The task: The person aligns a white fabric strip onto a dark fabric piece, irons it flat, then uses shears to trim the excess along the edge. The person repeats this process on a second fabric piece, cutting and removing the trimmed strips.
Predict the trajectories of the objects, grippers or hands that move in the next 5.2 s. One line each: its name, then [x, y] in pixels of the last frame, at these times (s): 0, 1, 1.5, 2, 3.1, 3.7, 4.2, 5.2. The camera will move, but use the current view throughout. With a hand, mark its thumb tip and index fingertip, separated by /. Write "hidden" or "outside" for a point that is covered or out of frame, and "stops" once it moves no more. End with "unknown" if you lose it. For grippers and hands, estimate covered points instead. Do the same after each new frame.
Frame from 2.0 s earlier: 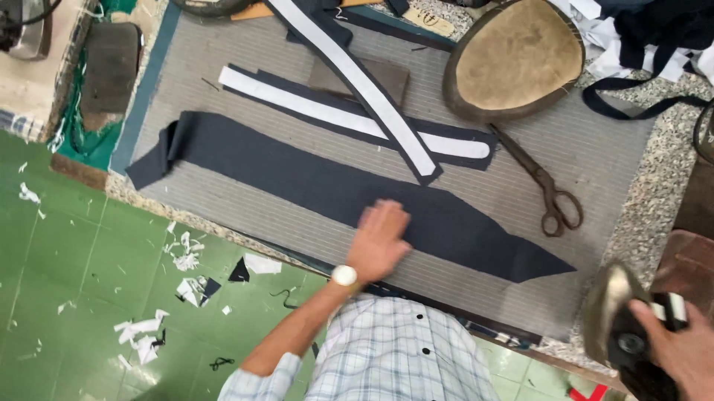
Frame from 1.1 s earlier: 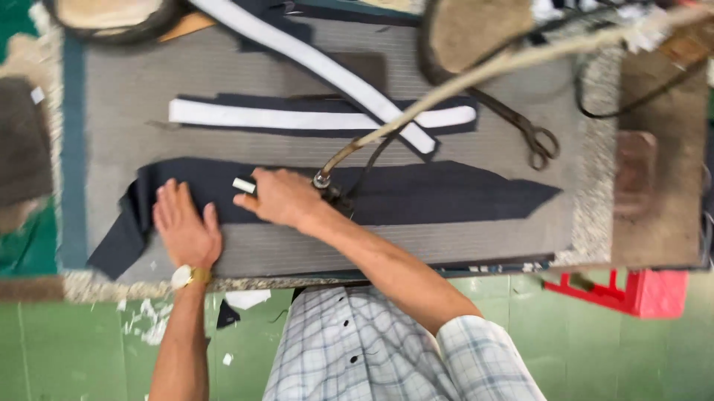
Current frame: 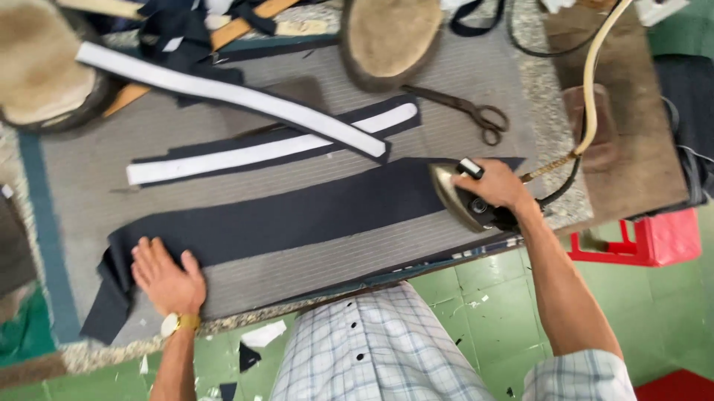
steam iron: [477, 198] [376, 222] [518, 194] [424, 212] [487, 198] [462, 202] [305, 227] [516, 196]
left hand: [186, 253]/[155, 239] [176, 256]/[155, 242] [179, 256]/[158, 242] [178, 257]/[155, 242] [179, 256]/[156, 241] [178, 259]/[156, 244] [178, 259]/[155, 243] [248, 247]/[224, 234]
right hand: [451, 180]/[472, 183] [324, 214]/[336, 210] [506, 154]/[516, 170] [387, 209]/[389, 196] [478, 162]/[489, 175] [439, 193]/[455, 191] [239, 248]/[261, 235] [498, 163]/[520, 181]

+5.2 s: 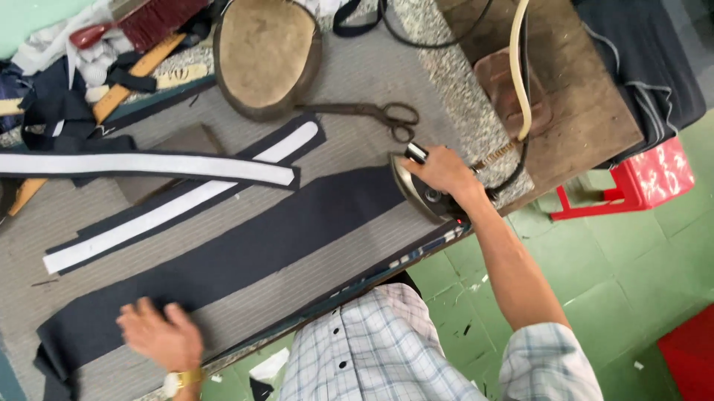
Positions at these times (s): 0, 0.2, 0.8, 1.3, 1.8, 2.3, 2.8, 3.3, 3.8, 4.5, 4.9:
steam iron: [431, 189] [471, 182] [535, 81] stops
white strip on dark backing with pointed end: [139, 164] [139, 164] [139, 164] [139, 164] [129, 162] [142, 169] [381, 190] [339, 225] [319, 233] [305, 239] [303, 240]
left hand: [169, 307]/[142, 300] [245, 280]/[225, 273] [292, 282]/[275, 278] [297, 280]/[283, 273] [279, 317]/[273, 307] [240, 263]/[204, 252] [327, 281]/[332, 272] [234, 298]/[232, 283] [204, 292]/[197, 286] [174, 301]/[161, 300] [176, 304]/[166, 303]
right hand: [400, 162]/[427, 174] [440, 159]/[469, 167] [517, 43]/[540, 61] [484, 75]/[489, 67] [245, 166]/[241, 153] [213, 190]/[220, 186] [386, 144]/[388, 110] [414, 180]/[413, 172] [420, 176]/[420, 172] stops

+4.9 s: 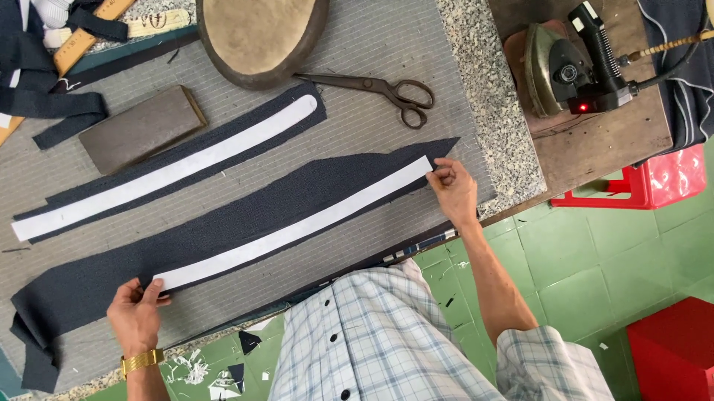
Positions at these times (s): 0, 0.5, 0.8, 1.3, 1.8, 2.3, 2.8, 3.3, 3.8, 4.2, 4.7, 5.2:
tailor's shears: [378, 86] [378, 86] [378, 86] [378, 86] [382, 86] [389, 90] [449, 122] [481, 212] [474, 219] [469, 209] [466, 211] [463, 207]
left hand: [159, 283]/[148, 281] [169, 280]/[157, 277] [169, 282]/[155, 278] [165, 282]/[149, 277] [164, 284]/[149, 282] [157, 284]/[147, 281] [155, 279]/[144, 276] [270, 240]/[267, 232] [342, 237]/[335, 225] stops
right hand: [428, 176]/[434, 164] [434, 163]/[441, 151] [431, 163]/[441, 150] [430, 163]/[438, 150] [419, 118]/[407, 101] [417, 126]/[409, 105] [455, 168]/[455, 142] [507, 233]/[492, 246] [495, 251]/[484, 259] [480, 236]/[474, 227] [474, 237]/[469, 228] [471, 237]/[470, 227]

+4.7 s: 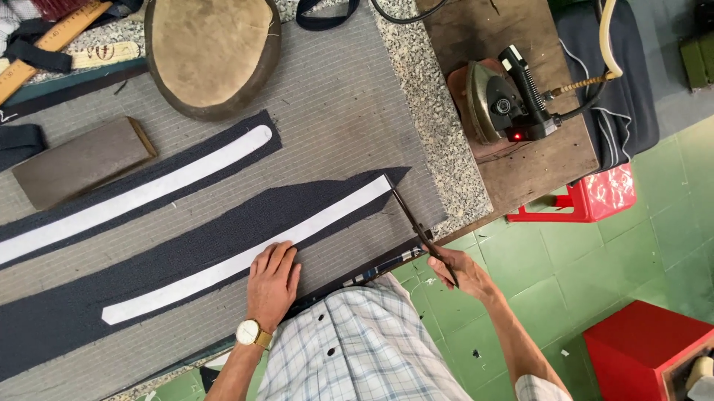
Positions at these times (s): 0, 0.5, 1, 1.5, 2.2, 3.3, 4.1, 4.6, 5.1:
tailor's shears: [422, 233] [419, 230] [418, 224] [445, 221] [447, 232] [502, 210] [426, 234] [382, 255] [393, 249]
left hand: [299, 264]/[295, 251] [298, 264]/[295, 252] [296, 263]/[294, 252] [302, 265]/[296, 252] [332, 273]/[327, 257] [466, 211]/[468, 205] [267, 280]/[254, 261] [259, 289]/[245, 268] [257, 289]/[241, 267]
right hand: [429, 259]/[426, 249] [426, 258]/[427, 248] [422, 251]/[421, 249] [446, 252]/[441, 247] [453, 262]/[441, 256] [506, 245]/[499, 236] [434, 267]/[428, 252] [393, 286]/[387, 270] [404, 282]/[398, 267]

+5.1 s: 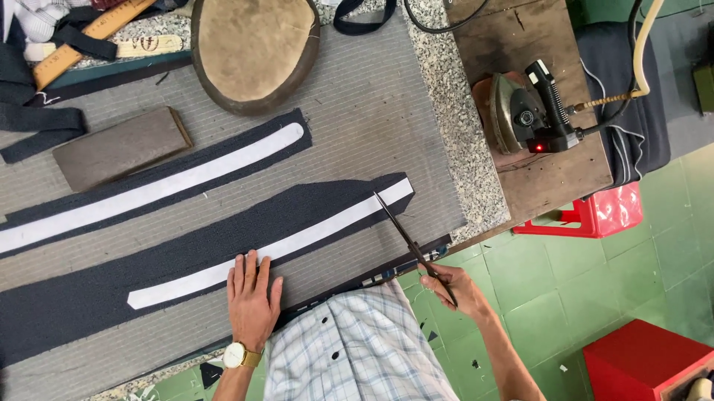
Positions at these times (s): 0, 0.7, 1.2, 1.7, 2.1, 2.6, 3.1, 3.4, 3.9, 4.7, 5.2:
tailor's shears: [414, 248] [409, 262] [444, 243] [474, 187] [478, 179] [465, 175] [455, 177] [458, 172] [449, 176] [433, 186] [418, 195]
left hand: [280, 280]/[266, 258] [246, 280]/[226, 261] [276, 283]/[262, 264] [364, 264]/[363, 255] [409, 231]/[415, 227] [418, 209]/[424, 209] [407, 206]/[414, 208] [407, 205]/[413, 209] [407, 206]/[413, 208] [410, 207]/[414, 208] [411, 214]/[416, 213]
right hand: [425, 281]/[417, 266] [423, 295]/[413, 276] [455, 278]/[443, 256] [513, 202]/[493, 194] [518, 183]/[496, 174] [503, 173]/[483, 172] [495, 173]/[478, 169] [497, 170]/[478, 166] [484, 180]/[467, 169] [470, 187]/[456, 178] [448, 197]/[438, 191]

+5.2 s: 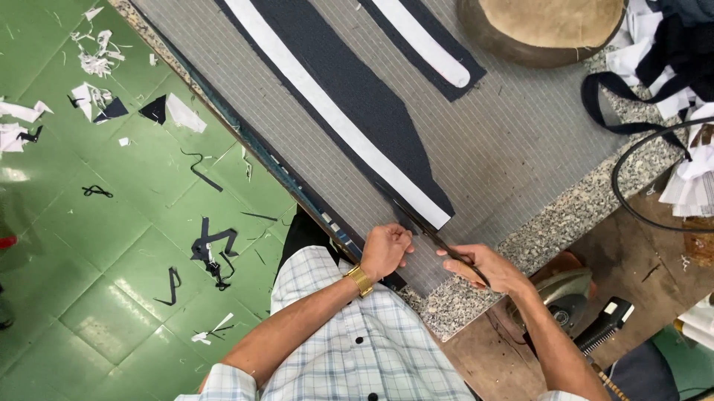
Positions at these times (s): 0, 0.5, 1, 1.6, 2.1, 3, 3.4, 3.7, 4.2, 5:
tailor's shears: [432, 235] [414, 214] [408, 208] [473, 243] [423, 218] [518, 266] [494, 248] [476, 227] [470, 220] [460, 207]
thin dark fabric offcut: [404, 221] [399, 217] [398, 215] [386, 214] [386, 210] [407, 252] stops
left hand: [410, 236]/[412, 241] [409, 238]/[409, 246] [402, 240]/[399, 244] [380, 216]/[379, 198] [391, 242]/[393, 220] [403, 230]/[408, 206] [401, 223]/[407, 197] stops
right hand: [445, 266]/[443, 254] [431, 248]/[429, 240] [423, 235]/[418, 236] [488, 287]/[485, 266] [439, 250]/[439, 241] [535, 300]/[518, 288] [508, 285]/[508, 269] [488, 264]/[492, 245] [480, 261]/[484, 245] [471, 245]/[475, 233]

